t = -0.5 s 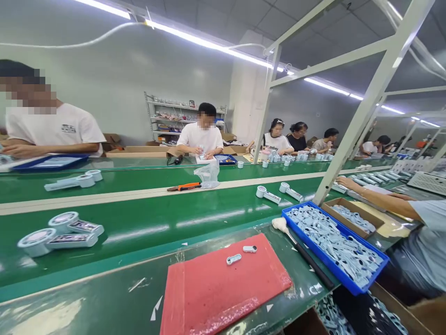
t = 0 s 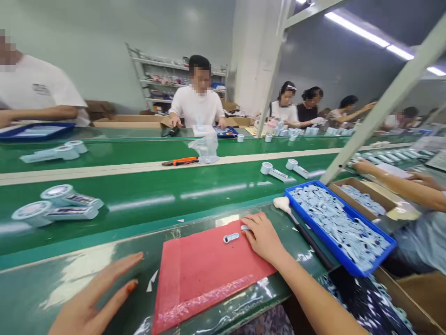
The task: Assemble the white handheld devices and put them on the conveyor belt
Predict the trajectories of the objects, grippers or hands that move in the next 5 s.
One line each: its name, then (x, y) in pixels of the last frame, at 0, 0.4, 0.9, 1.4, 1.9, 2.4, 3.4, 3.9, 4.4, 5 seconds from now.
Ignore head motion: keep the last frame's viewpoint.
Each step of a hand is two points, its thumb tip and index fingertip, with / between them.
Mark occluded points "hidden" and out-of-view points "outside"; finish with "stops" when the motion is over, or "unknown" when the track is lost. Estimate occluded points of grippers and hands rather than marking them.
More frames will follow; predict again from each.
white handheld device: (54, 213) (54, 213) (54, 213) (54, 213) (54, 213) (54, 213) (111, 212) (212, 263) (212, 268) (216, 279)
small pale blue cover plate: (246, 227) (244, 227) (227, 220) (228, 225) (229, 223) (228, 219) (258, 233) (225, 251) (219, 264) (219, 274)
right hand: (248, 229)/(241, 222) (247, 224)/(242, 223) (238, 210)/(231, 207) (236, 211)/(233, 212) (236, 211)/(230, 209) (236, 212)/(231, 202) (261, 234)/(258, 232) (234, 254)/(230, 250) (226, 262)/(225, 264) (223, 284)/(217, 268)

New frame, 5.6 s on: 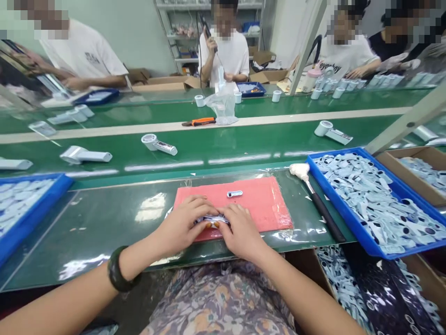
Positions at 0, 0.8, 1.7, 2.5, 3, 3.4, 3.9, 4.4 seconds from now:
white handheld device: (211, 221) (218, 130) (226, 126) stops
white handheld device: (159, 144) (159, 144) hidden (222, 199) (210, 193) (215, 196) (215, 206) (214, 211)
small pale blue cover plate: (235, 194) (235, 190) (236, 187) (251, 181) (222, 193) (223, 197) (221, 206) (218, 210)
left hand: (210, 221)/(218, 216) (216, 146)/(224, 138) unknown
right hand: (218, 223)/(214, 215) (237, 192)/(236, 192) (243, 190)/(236, 188) (255, 185)/(249, 180) (225, 198)/(225, 198) (228, 202)/(225, 194) (222, 214)/(217, 203) (223, 217)/(220, 202)

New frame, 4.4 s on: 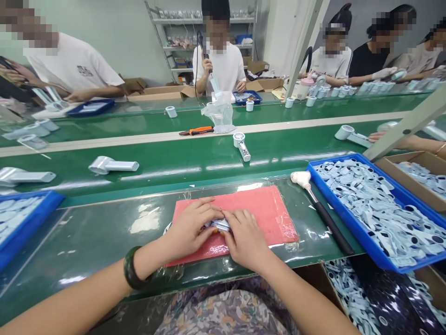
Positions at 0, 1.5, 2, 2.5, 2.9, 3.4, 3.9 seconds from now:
white handheld device: (217, 226) (223, 145) stops
white handheld device: (113, 166) (113, 166) (148, 180) (188, 197) (224, 211) (222, 210) (230, 226)
small pale blue cover plate: hidden hidden hidden (255, 208) (238, 211) (230, 211) (232, 224)
left hand: (215, 223)/(224, 219) (174, 198)/(190, 189) unknown
right hand: (225, 231)/(222, 215) (336, 182)/(334, 182) (255, 206)/(250, 210) (263, 213)/(259, 211) (245, 216)/(242, 215) (238, 212)/(235, 210) (235, 233)/(228, 218)

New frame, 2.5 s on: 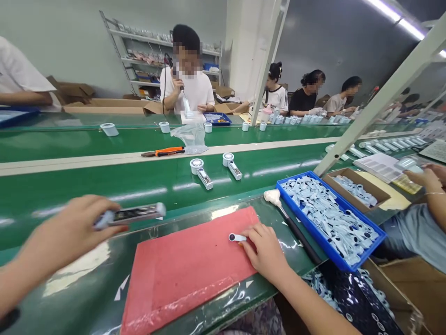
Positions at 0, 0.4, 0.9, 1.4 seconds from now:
white handheld device: (161, 245) (212, 258) (207, 256) (227, 275)
small pale blue cover plate: (238, 237) (221, 246) (211, 247) (214, 262)
right hand: (246, 242)/(242, 239) (229, 250)/(226, 249) (220, 246)/(217, 243) (218, 272)/(210, 255)

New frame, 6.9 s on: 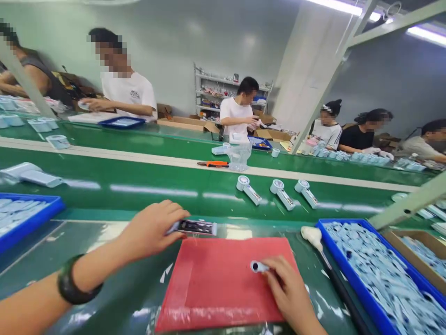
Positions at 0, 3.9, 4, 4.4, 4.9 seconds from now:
white handheld device: (192, 227) (233, 189) stops
white handheld device: (31, 175) (160, 188) (193, 229) (245, 279) (242, 267)
small pale blue cover plate: hidden hidden hidden (273, 270) (246, 266)
left hand: (179, 230)/(184, 221) (161, 199)/(170, 190) (192, 228)/(208, 215) (223, 272)/(238, 264) (230, 272)/(240, 255)

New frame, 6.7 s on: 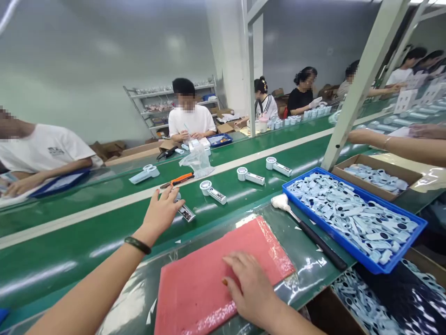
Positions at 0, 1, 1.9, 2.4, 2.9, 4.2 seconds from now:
white handheld device: (181, 207) hidden hidden (204, 196) stops
right hand: (229, 278)/(221, 262) (386, 236)/(376, 228) (373, 204)/(362, 201) (327, 207)/(314, 196) (321, 213)/(320, 213) (312, 218)/(312, 218)

